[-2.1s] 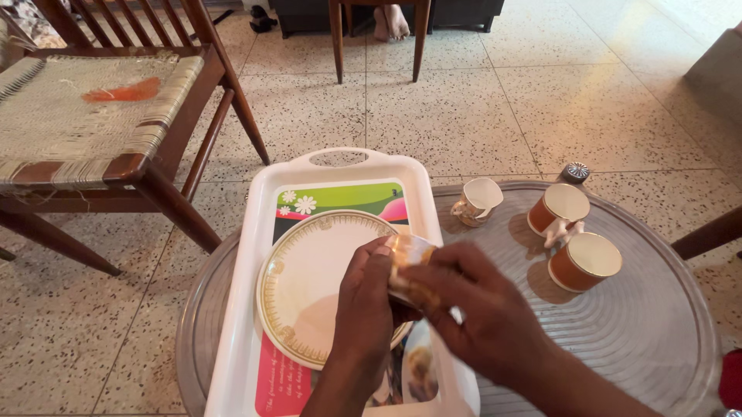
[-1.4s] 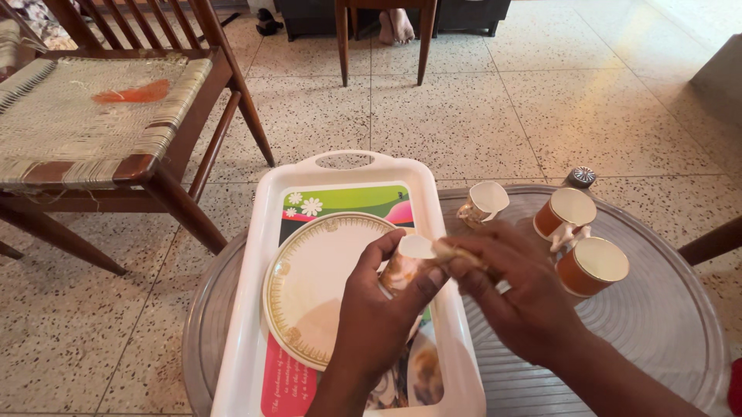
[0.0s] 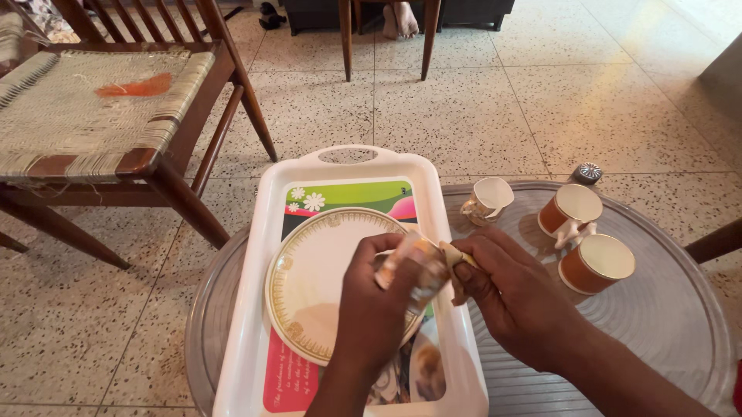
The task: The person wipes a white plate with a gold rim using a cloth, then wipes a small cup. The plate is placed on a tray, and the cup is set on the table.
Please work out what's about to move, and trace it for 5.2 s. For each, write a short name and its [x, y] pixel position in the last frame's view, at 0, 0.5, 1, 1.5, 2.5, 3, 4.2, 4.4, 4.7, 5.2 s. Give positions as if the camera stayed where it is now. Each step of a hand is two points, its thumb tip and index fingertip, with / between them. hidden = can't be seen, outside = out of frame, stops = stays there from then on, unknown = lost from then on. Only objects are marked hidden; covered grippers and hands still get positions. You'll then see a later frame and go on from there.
small orange-patterned cup: [413, 270] [422, 267] [425, 269] [417, 267] [424, 267] [419, 262] [428, 273] [421, 273] [418, 271] [418, 267]
small yellow-brown cloth: [456, 264] [465, 247] [456, 281] [447, 290] [479, 293] [476, 290] [458, 287] [457, 302] [460, 309] [457, 304]
left hand: [410, 251]/[405, 246] [385, 245]/[427, 252] [401, 247]/[405, 232] [396, 246]/[402, 221] [412, 252]/[415, 226] [438, 291]/[406, 224] [404, 250]/[414, 235] [401, 249]/[409, 237] [398, 248]/[403, 248] [399, 250]/[400, 248]
right hand: [460, 270]/[453, 262] [468, 259]/[466, 235] [444, 288]/[438, 266] [437, 286]/[423, 269] [472, 273]/[463, 270] [468, 261]/[454, 259] [441, 289]/[435, 270] [436, 292]/[430, 282] [444, 312]/[438, 300] [438, 298]/[439, 276]

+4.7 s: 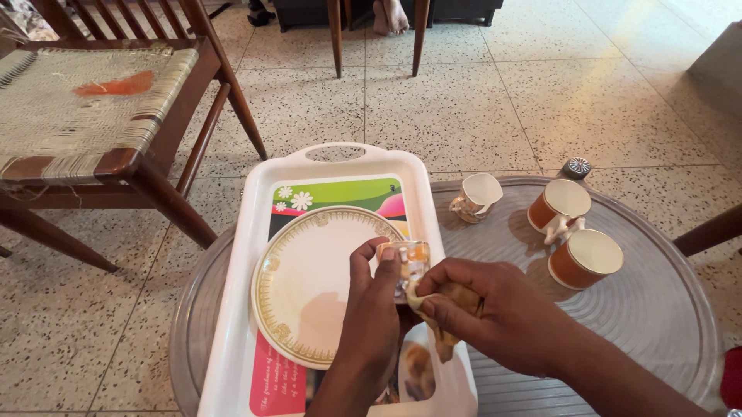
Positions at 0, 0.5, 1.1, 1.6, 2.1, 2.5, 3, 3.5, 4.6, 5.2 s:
small orange-patterned cup: [406, 269] [406, 265] [402, 269] [396, 261] [411, 271] [408, 280] [411, 273] [401, 277] [398, 275] [432, 285]
small yellow-brown cloth: [449, 307] [445, 302] [441, 309] [431, 331] [463, 289] [440, 284] [455, 252] [420, 265] [446, 262] [469, 306]
left hand: [385, 246]/[391, 245] [386, 248]/[389, 246] [395, 254]/[379, 244] [382, 250]/[370, 245] [384, 244]/[398, 242] [396, 253]/[410, 252] [399, 250]/[422, 247] [379, 246]/[413, 262] [433, 300]/[386, 231] [430, 298]/[448, 245]
right hand: [432, 310]/[427, 298] [426, 296]/[428, 274] [424, 277]/[436, 284] [411, 317]/[414, 322] [449, 269]/[455, 267] [426, 298]/[419, 263] [437, 280]/[428, 246] [430, 302]/[404, 266] [434, 288]/[424, 264] [482, 269]/[463, 299]

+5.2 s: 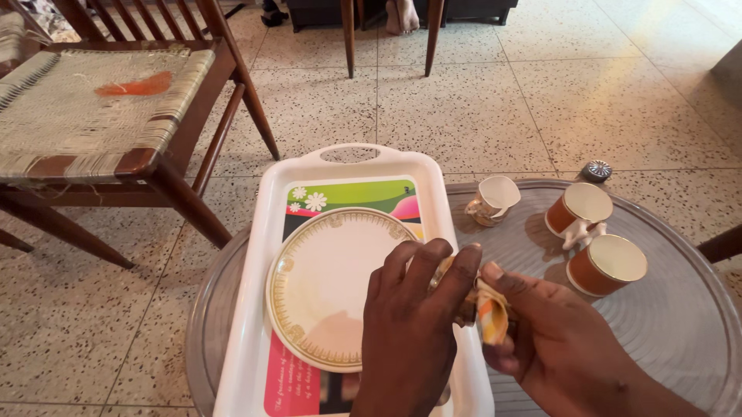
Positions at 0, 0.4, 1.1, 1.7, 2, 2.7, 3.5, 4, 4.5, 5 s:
small orange-patterned cup: [452, 290] [443, 283] [422, 288] [436, 288] [431, 274] [443, 285] [417, 269] [408, 265] stops
small yellow-brown cloth: [489, 312] [473, 303] [457, 299] [480, 252] [490, 245] [475, 277] [463, 292] [464, 290] [451, 299] [455, 305]
left hand: [450, 303]/[470, 250] [452, 306]/[467, 248] [457, 321]/[424, 245] [441, 286]/[452, 269] [449, 314]/[433, 242] [445, 313]/[450, 245] [439, 296]/[411, 231] [430, 291]/[400, 228] [422, 299]/[401, 229] [420, 297]/[400, 229]
right hand: [503, 275]/[483, 304] [475, 288]/[461, 292] [463, 317]/[459, 297] [491, 258]/[485, 237] [498, 250]/[494, 228] [461, 278]/[473, 277] [457, 290]/[435, 242] [459, 287]/[443, 254] [454, 298]/[428, 269] [453, 301]/[439, 284]

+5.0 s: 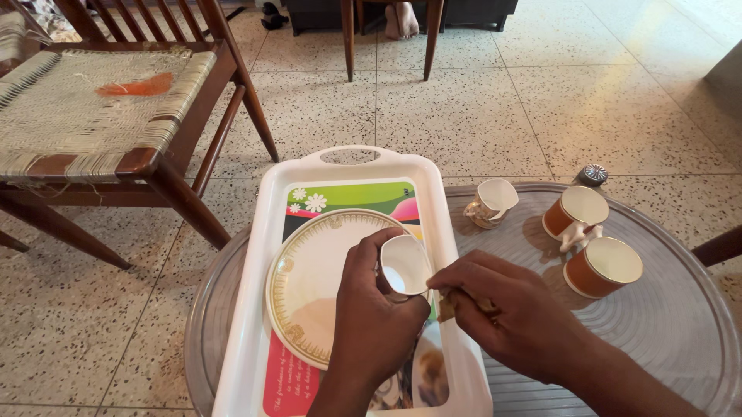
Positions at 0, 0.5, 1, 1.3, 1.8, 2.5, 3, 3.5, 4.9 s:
small orange-patterned cup: [405, 268] [423, 282] [409, 275] [415, 279] [426, 283] [417, 283] [422, 283] [424, 287] [412, 285]
small yellow-brown cloth: [453, 305] [459, 289] [453, 314] [458, 305] [456, 330] [459, 314] [460, 316] [457, 333] [454, 301]
left hand: [418, 297]/[400, 230] [431, 315]/[422, 244] [417, 310]/[407, 238] [426, 311]/[414, 241] [431, 316]/[426, 248] [424, 317]/[417, 250] [427, 319]/[421, 251] [427, 320]/[423, 250] [401, 264]/[411, 261]
right hand: [451, 301]/[438, 284] [465, 291]/[435, 269] [455, 308]/[422, 287] [459, 302]/[424, 266] [457, 324]/[420, 293] [465, 314]/[442, 296] [463, 310]/[437, 291] [453, 324]/[421, 297] [447, 314]/[428, 290]

